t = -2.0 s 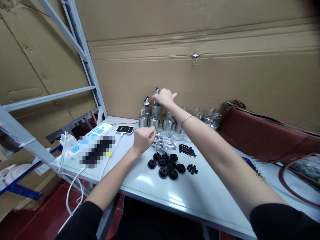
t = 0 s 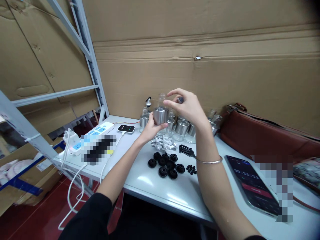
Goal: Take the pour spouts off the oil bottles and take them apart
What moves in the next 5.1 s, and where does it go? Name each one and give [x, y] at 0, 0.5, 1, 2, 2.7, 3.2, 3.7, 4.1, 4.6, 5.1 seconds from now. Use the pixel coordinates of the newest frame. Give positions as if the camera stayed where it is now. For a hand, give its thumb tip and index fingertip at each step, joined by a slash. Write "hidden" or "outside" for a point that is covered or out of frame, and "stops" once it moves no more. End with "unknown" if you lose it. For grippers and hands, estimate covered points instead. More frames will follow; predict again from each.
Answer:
black and silver pour spout: [181, 100] [166, 107] [163, 111] [171, 106] [158, 120] [158, 126] stops
left hand: [168, 124]/[159, 113] [155, 120]/[151, 108] [155, 127]/[153, 114] [161, 123]/[157, 111] [162, 122]/[160, 116] [164, 127]/[160, 130] [161, 125]/[157, 126] stops
right hand: [164, 102]/[166, 97] [158, 106]/[158, 96] [159, 112]/[155, 102] [159, 101]/[165, 104] [161, 117]/[159, 118] [158, 122]/[162, 120] [156, 120]/[165, 127] stops

